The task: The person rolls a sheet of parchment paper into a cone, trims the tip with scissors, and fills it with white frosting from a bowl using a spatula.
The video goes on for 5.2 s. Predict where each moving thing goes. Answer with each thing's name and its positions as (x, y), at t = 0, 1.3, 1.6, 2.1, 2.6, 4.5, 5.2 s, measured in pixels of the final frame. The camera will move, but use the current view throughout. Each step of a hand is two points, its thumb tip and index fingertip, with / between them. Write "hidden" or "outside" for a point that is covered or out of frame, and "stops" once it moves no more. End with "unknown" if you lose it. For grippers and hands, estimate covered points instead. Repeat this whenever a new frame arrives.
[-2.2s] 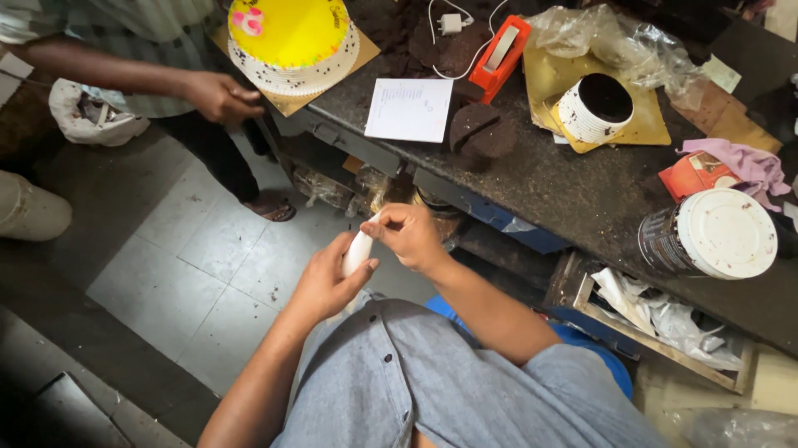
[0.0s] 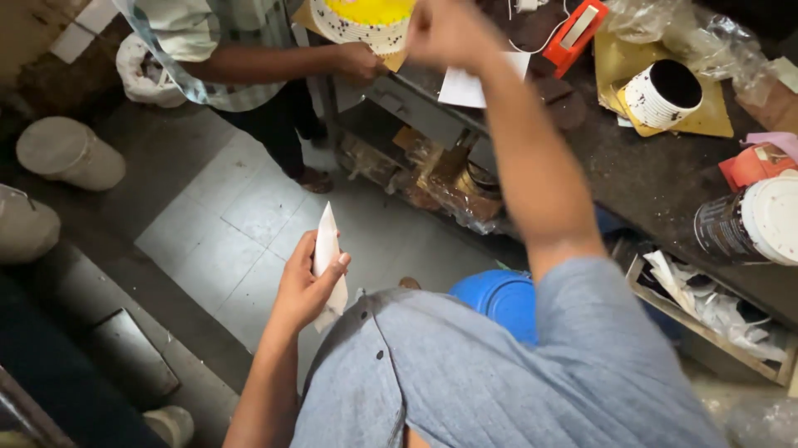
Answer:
white parchment piping cone: (328, 259) (435, 241) (461, 240) (476, 241) (486, 238) (471, 237) (345, 333)
left hand: (348, 257)/(338, 237) (454, 249)/(438, 230) (481, 249)/(464, 233) (496, 254)/(479, 238) (503, 253)/(485, 238) (489, 244)/(471, 226) (363, 327)/(348, 312)

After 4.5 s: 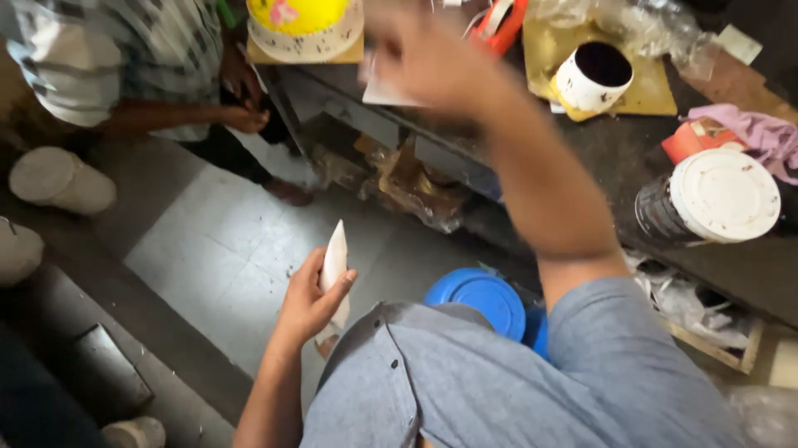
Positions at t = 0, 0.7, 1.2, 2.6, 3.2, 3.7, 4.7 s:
white parchment piping cone: (334, 268) (190, 387) outside outside outside outside outside
scissors with lime-green handles: hidden outside outside outside outside (80, 412) outside
left hand: (351, 274)/(337, 255) (205, 381)/(198, 364) outside outside outside outside outside
right hand: (372, 128)/(352, 74) (189, 369)/(192, 369) outside outside outside outside/(46, 427) outside

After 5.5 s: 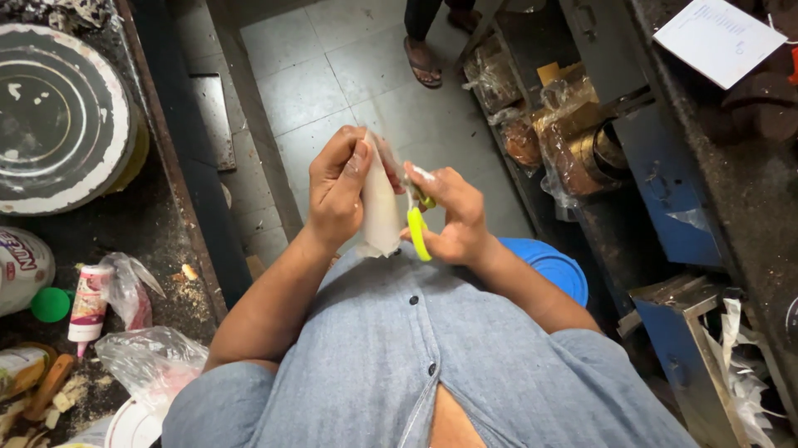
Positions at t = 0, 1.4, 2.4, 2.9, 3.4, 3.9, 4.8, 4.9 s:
white parchment piping cone: (379, 204) (377, 212) (424, 205) (529, 208) (596, 200) (604, 190) (401, 163) (358, 161)
scissors with lime-green handles: (410, 199) (399, 195) (488, 205) (648, 230) (727, 229) outside (754, 186) (754, 186)
left hand: (361, 151)/(382, 149) (357, 163)/(373, 167) (413, 150)/(425, 157) (557, 169)/(552, 183) (632, 169)/(620, 184) (637, 138)/(631, 157) (356, 112)/(365, 116) (292, 131)/(304, 131)
right hand: (400, 230)/(409, 167) (400, 232)/(401, 178) (442, 238)/(456, 187) (559, 255)/(582, 210) (626, 255)/(647, 212) (720, 201)/(741, 198) (419, 219)/(420, 146) (378, 202)/(384, 147)

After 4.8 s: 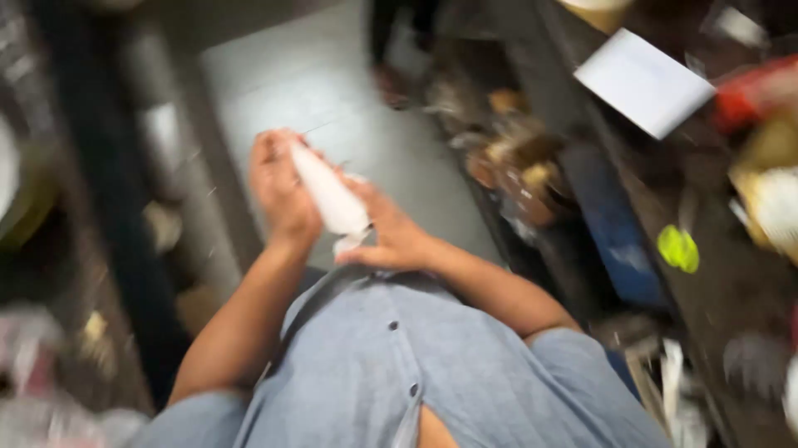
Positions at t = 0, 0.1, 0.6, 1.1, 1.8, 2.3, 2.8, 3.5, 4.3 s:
white parchment piping cone: (330, 195) (285, 189) (102, 210) (43, 201) outside outside outside outside outside
round metal cake turntable: outside outside outside outside outside (27, 119) outside (70, 150) outside
left hand: (284, 141)/(295, 146) (215, 153)/(229, 155) (102, 271)/(109, 259) (102, 241)/(89, 235) outside outside (86, 215)/(16, 222) outside outside
right hand: (347, 253)/(352, 180) (304, 231)/(314, 178) (92, 176)/(80, 119) outside outside outside outside outside outside

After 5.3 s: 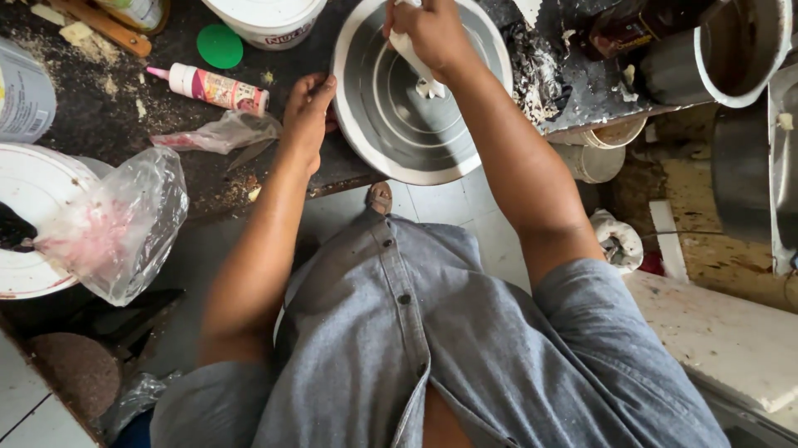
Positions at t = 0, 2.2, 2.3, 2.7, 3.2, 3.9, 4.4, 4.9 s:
white parchment piping cone: (407, 44) (467, 38) (468, 40) (471, 46) (517, 67) (233, 178) (186, 216) (241, 181)
pink color spray bottle: (216, 90) (216, 90) (216, 90) (216, 90) (216, 90) (216, 90) (216, 101) (407, 126)
left hand: (331, 81)/(328, 77) (315, 83)/(326, 87) (316, 84)/(328, 89) (315, 83)/(334, 90) (314, 90)/(339, 96) (209, 139)/(269, 144) (167, 196)/(187, 182) (229, 166)/(242, 149)
right hand: (397, 22)/(394, 20) outside unknown

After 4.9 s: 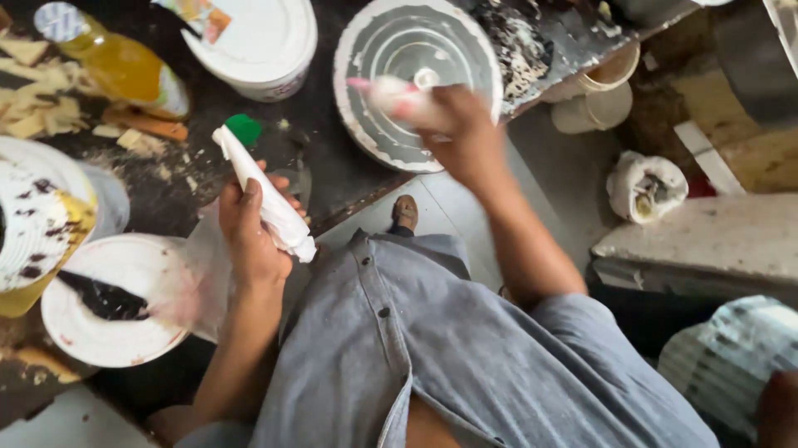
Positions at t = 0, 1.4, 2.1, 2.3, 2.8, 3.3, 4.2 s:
white parchment piping cone: (266, 197) (324, 178) (194, 252) (236, 241) (368, 213) (557, 349) outside
pink color spray bottle: (405, 102) (473, 111) (238, 105) stops
left hand: (252, 185)/(257, 166) (314, 157)/(319, 148) (171, 247)/(174, 218) (220, 233)/(223, 212) (372, 195)/(377, 180) (576, 344)/(572, 334) outside
right hand: (413, 131)/(421, 96) (491, 137)/(505, 109) (293, 160)/(292, 153) (314, 188)/(304, 175) (396, 223)/(395, 191) (533, 366)/(537, 354) outside

